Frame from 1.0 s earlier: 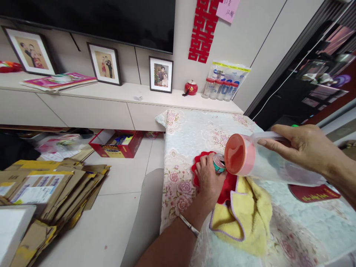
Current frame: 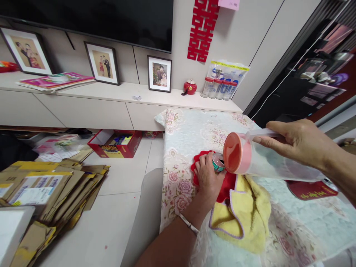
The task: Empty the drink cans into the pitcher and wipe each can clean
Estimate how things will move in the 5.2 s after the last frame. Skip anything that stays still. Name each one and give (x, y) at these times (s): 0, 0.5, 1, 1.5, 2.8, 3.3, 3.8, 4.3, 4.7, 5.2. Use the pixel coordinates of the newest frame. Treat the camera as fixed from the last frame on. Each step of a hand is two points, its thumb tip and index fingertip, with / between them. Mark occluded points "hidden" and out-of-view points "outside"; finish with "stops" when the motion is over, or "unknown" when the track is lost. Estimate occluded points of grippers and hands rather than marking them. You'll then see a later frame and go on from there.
right hand: (256, 140)/(275, 143) (256, 140)/(275, 142) (255, 139)/(272, 141) (253, 139)/(271, 141) (251, 139)/(268, 140) (252, 140)/(273, 140) (250, 140)/(272, 140) (249, 139)/(270, 140) stops

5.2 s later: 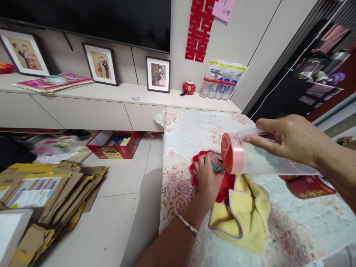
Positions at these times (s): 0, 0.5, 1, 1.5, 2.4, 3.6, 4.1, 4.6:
clear pitcher with orange lid: (263, 154) (266, 155) (270, 158) (271, 152) (265, 148) (228, 132) (231, 132) (231, 132)
yellow cloth with purple trim: (241, 214) (241, 214) (241, 214) (241, 214) (241, 214) (241, 214) (234, 214) (262, 205)
right hand: (245, 138)/(265, 139) (250, 139)/(270, 141) (265, 142)/(283, 149) (308, 136)/(311, 153) (301, 154)/(292, 150) (249, 135)/(242, 137) (234, 205)/(242, 183) (268, 201)/(270, 181)

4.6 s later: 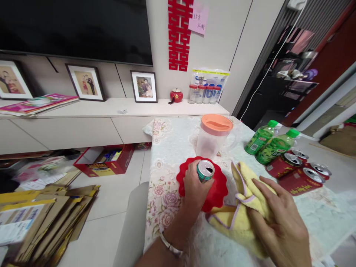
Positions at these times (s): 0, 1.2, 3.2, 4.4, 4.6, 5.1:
teal drink can: (205, 172) (207, 173) (198, 169) (198, 169) (201, 169) (212, 175)
yellow cloth with purple trim: (245, 211) (243, 187) (269, 215) (253, 195) (254, 192) (224, 199)
left hand: (209, 179)/(203, 163) (211, 181)/(205, 163) (208, 172)/(194, 158) (207, 172)/(193, 157) (211, 173)/(196, 157) (223, 181)/(208, 159)
right hand: (253, 205)/(251, 184) (247, 169)/(228, 157) (278, 206)/(272, 189) (257, 178)/(256, 165) (257, 178)/(264, 166) (229, 176)/(224, 165)

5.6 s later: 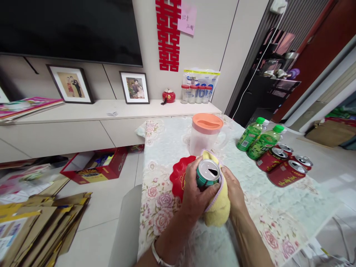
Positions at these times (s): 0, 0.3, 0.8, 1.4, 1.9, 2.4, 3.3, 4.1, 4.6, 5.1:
teal drink can: (203, 173) (202, 172) (204, 173) (206, 165) (200, 169) (202, 171) (203, 173) (202, 173) (203, 173) (199, 173)
yellow cloth with purple trim: (218, 197) (215, 192) (217, 192) (215, 190) (212, 193) (214, 194) (216, 194) (214, 197) (215, 198) (214, 195)
right hand: (220, 165)/(210, 162) (216, 165)/(213, 158) (216, 159)/(208, 155) (222, 162)/(215, 155) (212, 175)/(213, 162) (217, 163)/(206, 159) (220, 165)/(210, 161) (220, 168)/(212, 163) (216, 164)/(205, 163) (219, 170)/(212, 165)

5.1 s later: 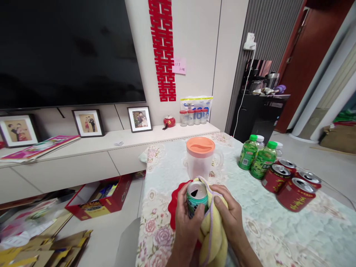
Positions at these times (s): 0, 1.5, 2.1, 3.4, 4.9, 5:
teal drink can: (196, 200) (197, 199) (203, 204) (200, 203) (195, 203) (193, 201)
yellow cloth with purple trim: (212, 226) (215, 227) (219, 229) (215, 230) (214, 234) (211, 233)
left hand: (199, 202)/(190, 186) (201, 203)/(188, 185) (208, 211)/(197, 189) (201, 210)/(196, 186) (201, 205)/(189, 187) (200, 204)/(187, 187)
right hand: (215, 196)/(208, 190) (213, 199)/(209, 190) (214, 190)/(205, 188) (213, 191)/(204, 191) (208, 194)/(200, 194) (207, 196)/(200, 195)

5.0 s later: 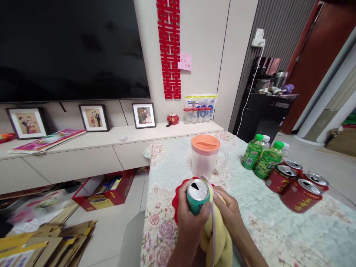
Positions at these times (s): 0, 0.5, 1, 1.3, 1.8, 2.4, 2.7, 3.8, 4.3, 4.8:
teal drink can: (197, 197) (205, 201) (204, 201) (199, 197) (200, 198) (199, 200) (194, 195) (196, 196) stops
yellow cloth with purple trim: (216, 228) (221, 230) (222, 230) (217, 230) (218, 229) (225, 227) (219, 233) (218, 231) (213, 233) (217, 230)
left hand: (204, 200)/(192, 183) (212, 206)/(202, 185) (210, 205)/(200, 186) (206, 201)/(194, 183) (208, 201)/(193, 184) (209, 207)/(190, 184) (203, 198)/(185, 182) (205, 200)/(190, 182) (204, 197)/(186, 185) (205, 200)/(190, 184)
right hand: (212, 193)/(205, 191) (221, 192)/(214, 187) (216, 189)/(208, 187) (212, 192)/(206, 188) (215, 194)/(209, 189) (215, 184)/(200, 189) (209, 193)/(198, 194) (210, 190)/(200, 190) (209, 192)/(199, 193) (212, 188)/(200, 191)

